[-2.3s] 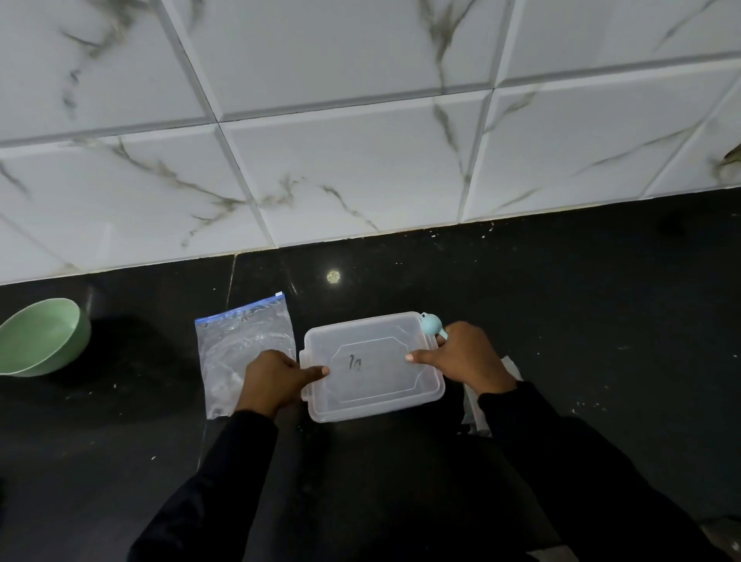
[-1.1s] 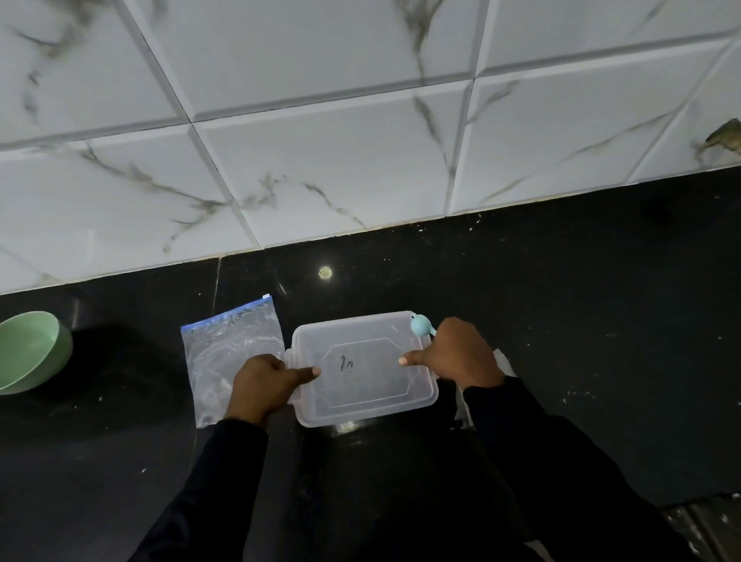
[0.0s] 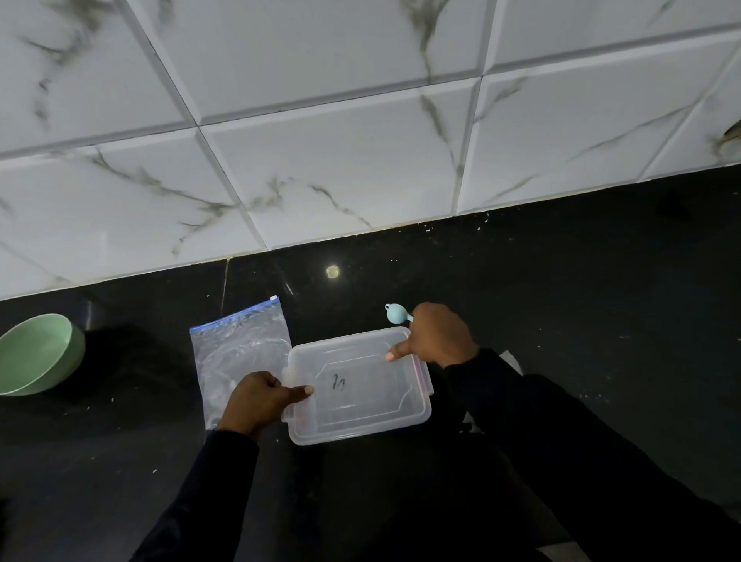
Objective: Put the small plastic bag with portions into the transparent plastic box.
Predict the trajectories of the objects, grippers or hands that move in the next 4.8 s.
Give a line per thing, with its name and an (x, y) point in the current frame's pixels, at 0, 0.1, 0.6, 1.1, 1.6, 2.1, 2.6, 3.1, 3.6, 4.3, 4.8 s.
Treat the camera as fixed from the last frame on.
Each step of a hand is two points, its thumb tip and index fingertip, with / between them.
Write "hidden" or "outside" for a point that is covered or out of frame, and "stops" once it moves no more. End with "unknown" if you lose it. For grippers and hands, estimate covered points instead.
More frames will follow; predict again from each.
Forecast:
clear plastic lid: (358, 386) (358, 386) (364, 380) (361, 383) (362, 382) (359, 380) (360, 371) (353, 281) (343, 281) (355, 298) (354, 299)
light blue measuring spoon: (402, 315) (400, 315) (417, 317) (429, 334) (433, 342) (437, 330) (439, 330) (475, 256) (423, 252) (393, 265) (356, 282)
left hand: (311, 389)/(291, 393) (310, 390)/(291, 393) (315, 382)/(292, 387) (312, 385)/(292, 391) (312, 385)/(299, 386) (313, 386)/(291, 395) (310, 371)/(288, 375) (284, 294)/(268, 296) (285, 294)/(284, 295) (305, 307)/(297, 317) (286, 319)/(274, 322)
right hand: (385, 356)/(413, 333) (386, 356)/(414, 329) (390, 354)/(424, 344) (403, 372)/(429, 360) (402, 352)/(420, 355) (401, 349)/(434, 362) (409, 346)/(439, 359) (438, 278)/(437, 283) (393, 278)/(401, 276) (388, 281)/(401, 279) (364, 281)/(366, 285)

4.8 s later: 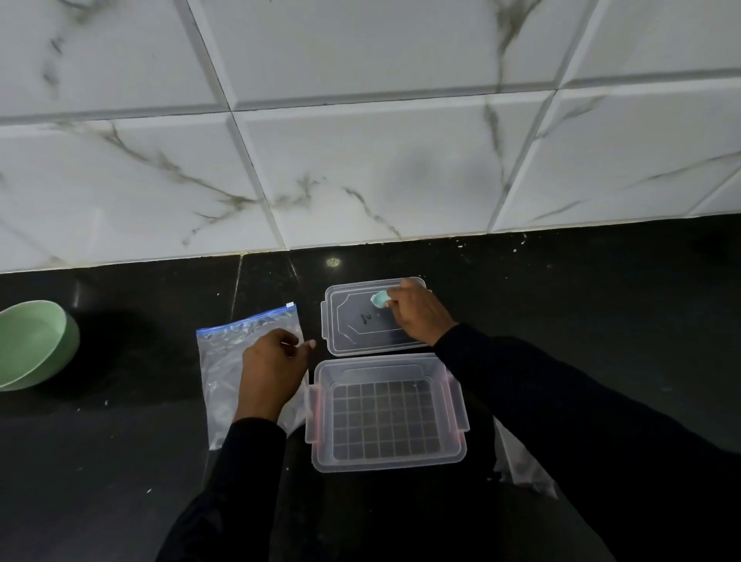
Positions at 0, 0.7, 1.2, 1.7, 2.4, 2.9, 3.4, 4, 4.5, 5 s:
clear plastic box with pink latches: (387, 413) (387, 413) (387, 413) (387, 413) (387, 413) (387, 413) (387, 413) (412, 414) stops
light blue measuring spoon: (383, 299) (401, 307) stops
small zip bag with portions: (547, 438) (547, 438) (550, 434) (542, 435) (589, 450) (631, 424) (464, 412) (441, 401) (449, 434) (444, 450)
small zip bag with portions: (519, 444) (519, 444) (519, 444) (512, 439) (523, 447) (549, 455) (349, 399) (368, 403) (387, 423) (391, 445)
left hand: (309, 338)/(294, 339) (328, 390)/(302, 367) (569, 502)/(557, 481) (521, 454)/(489, 443) (526, 465)/(518, 448) (525, 446)/(535, 441) (338, 413)/(354, 397) (385, 411)/(382, 398) (390, 413)/(397, 424) (394, 435)/(396, 430)
right hand: (392, 299)/(393, 302) (487, 323)/(492, 311) (559, 427)/(565, 416) (539, 455)/(556, 449) (583, 455)/(578, 448) (618, 415)/(601, 417) (449, 402)/(447, 411) (435, 385)/(446, 408) (445, 418)/(463, 436) (447, 432)/(473, 452)

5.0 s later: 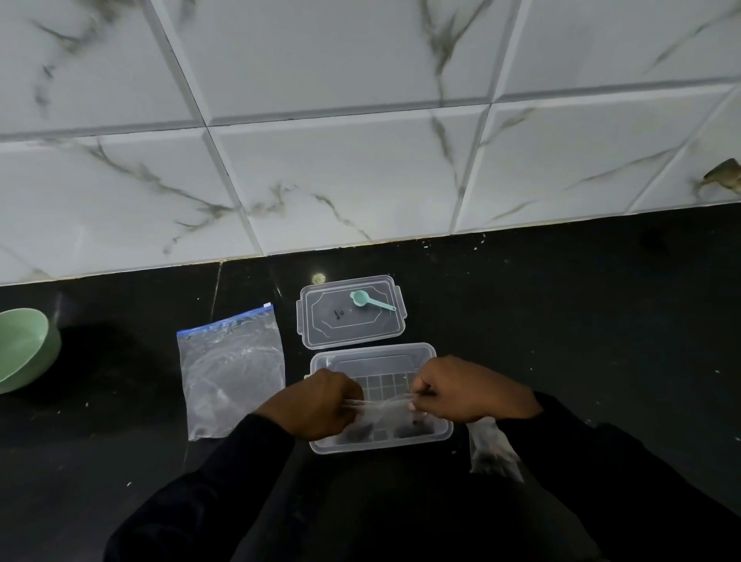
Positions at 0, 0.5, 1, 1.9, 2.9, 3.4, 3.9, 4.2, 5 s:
small zip bag with portions: (492, 448) (492, 448) (492, 448) (492, 448) (492, 448) (492, 448) (492, 448) (497, 434) (490, 483)
small zip bag with portions: hidden hidden hidden hidden hidden (508, 434) (508, 434) (508, 434) (492, 433)
left hand: (359, 407)/(363, 405) (362, 400)/(365, 397) (359, 413)/(362, 409) (373, 393)/(370, 391) (373, 419)/(357, 411) (472, 410)/(458, 431) (503, 479)/(498, 466) (487, 438)/(476, 449) (481, 512)/(469, 465)
right hand: (407, 401)/(430, 416) (401, 402)/(389, 402) (406, 415)/(408, 421) (390, 397)/(391, 388) (390, 406)/(394, 403) (474, 360)/(474, 361) (529, 426)/(532, 434) (515, 442)/(523, 449) (507, 447)/(522, 443)

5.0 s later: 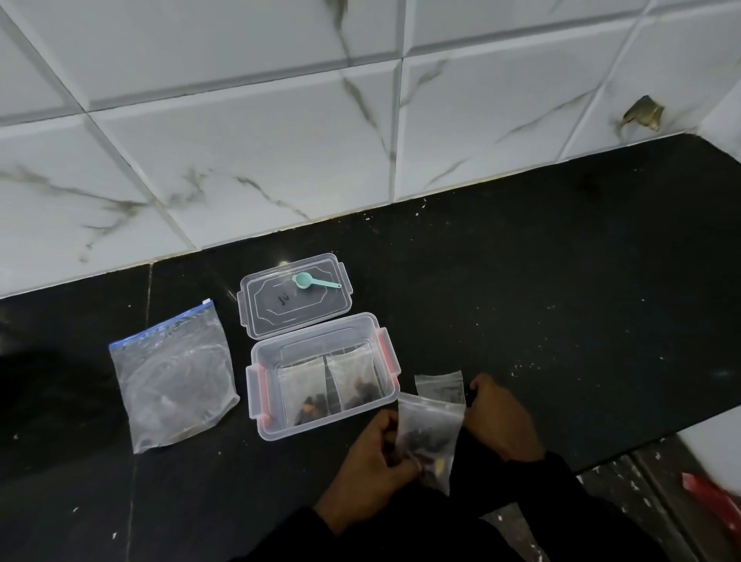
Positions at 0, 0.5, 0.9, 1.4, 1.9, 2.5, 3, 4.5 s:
small zip bag with portions: (427, 440) (365, 429) (288, 359) (303, 379) (303, 391) (301, 396) stops
small zip bag with portions: (441, 392) (447, 384) (412, 334) (365, 346) (346, 361) (348, 374) (353, 378) (350, 382)
left hand: (427, 468)/(416, 427) (380, 444)/(375, 421) (294, 361)/(296, 353) (300, 376)/(301, 364) (297, 387)/(300, 388) (291, 383)/(303, 380) (291, 382)/(296, 382) (298, 389)/(305, 393)
right hand: (455, 402)/(470, 395) (438, 395)/(443, 401) (404, 324)/(408, 337) (357, 333)/(365, 351) (340, 351)/(339, 357) (339, 358)/(348, 368) (344, 366)/(335, 360) (338, 385)/(339, 385)

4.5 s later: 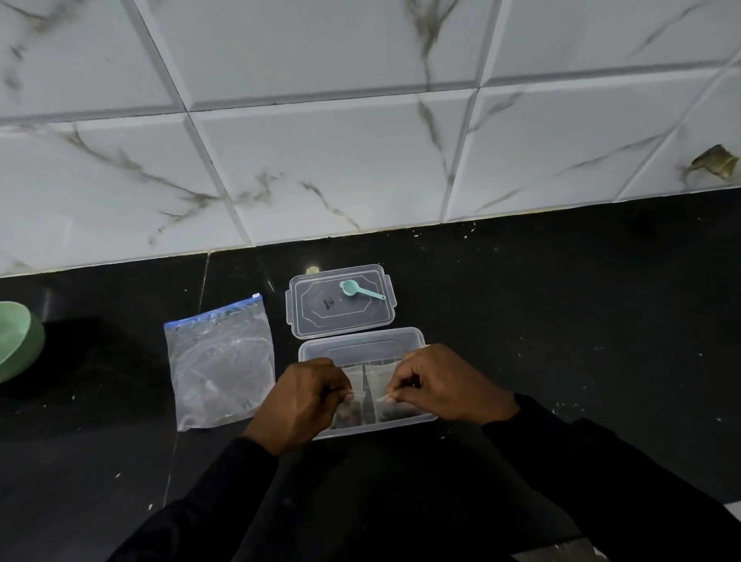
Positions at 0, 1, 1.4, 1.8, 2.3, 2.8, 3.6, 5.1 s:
clear plastic lid: (340, 301) (340, 301) (340, 301) (340, 301) (340, 301) (340, 301) (337, 297) (368, 313)
light blue measuring spoon: (360, 290) (360, 290) (360, 290) (360, 290) (360, 290) (360, 290) (360, 290) (388, 329)
small zip bag with portions: (348, 401) (349, 380) (346, 382) (348, 387) (351, 395) (349, 395) (343, 392) (343, 392)
left hand: (345, 393)/(351, 398) (339, 378)/(347, 367) (360, 395)/(353, 377) unknown
right hand: (385, 394)/(386, 395) (384, 352)/(382, 353) (379, 382)/(381, 375) (391, 380)/(395, 376) (386, 393)/(391, 377) (380, 393)/(387, 382) (377, 294)/(393, 297) (399, 331)/(393, 318)

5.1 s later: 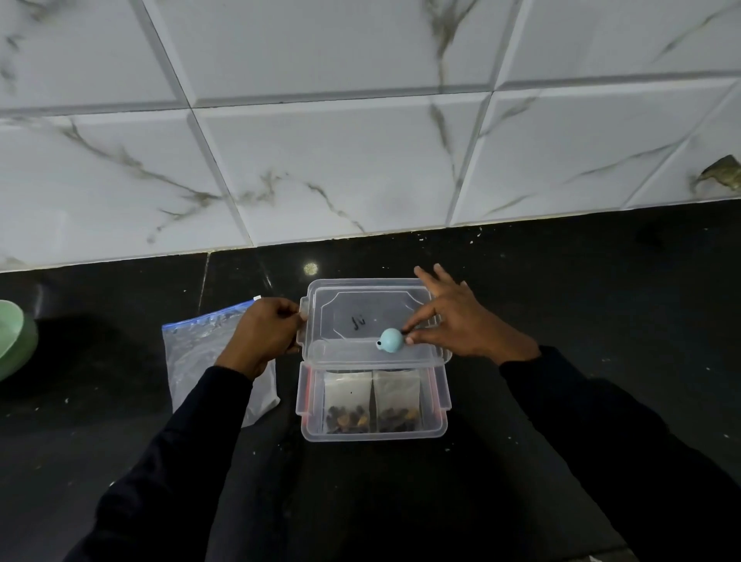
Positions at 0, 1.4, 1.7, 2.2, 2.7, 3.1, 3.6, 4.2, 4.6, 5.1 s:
clear plastic lid: (374, 322) (377, 301) (382, 299) (382, 334) (380, 375) (370, 387) (366, 391) (366, 389) (367, 385) (365, 382)
light blue measuring spoon: (395, 338) (460, 261) (506, 284) (500, 313) (470, 351) (465, 362) (460, 365) (453, 356) (409, 357) (382, 372)
left hand: (301, 310)/(307, 318) (299, 299)/(301, 303) (304, 299)/(302, 301) (300, 354)/(296, 349) (304, 419)/(311, 378) (303, 380)/(288, 377) (305, 382)/(302, 400) (311, 389)/(288, 364) (349, 406)/(337, 343) (341, 413)/(340, 344)
right hand: (406, 342)/(400, 328) (477, 267)/(469, 285) (514, 256)/(482, 297) (475, 324)/(455, 324) (434, 372)/(446, 371) (433, 375)/(439, 384) (428, 381)/(440, 391) (426, 376)/(434, 382) (398, 381)/(397, 336) (377, 399)/(371, 347)

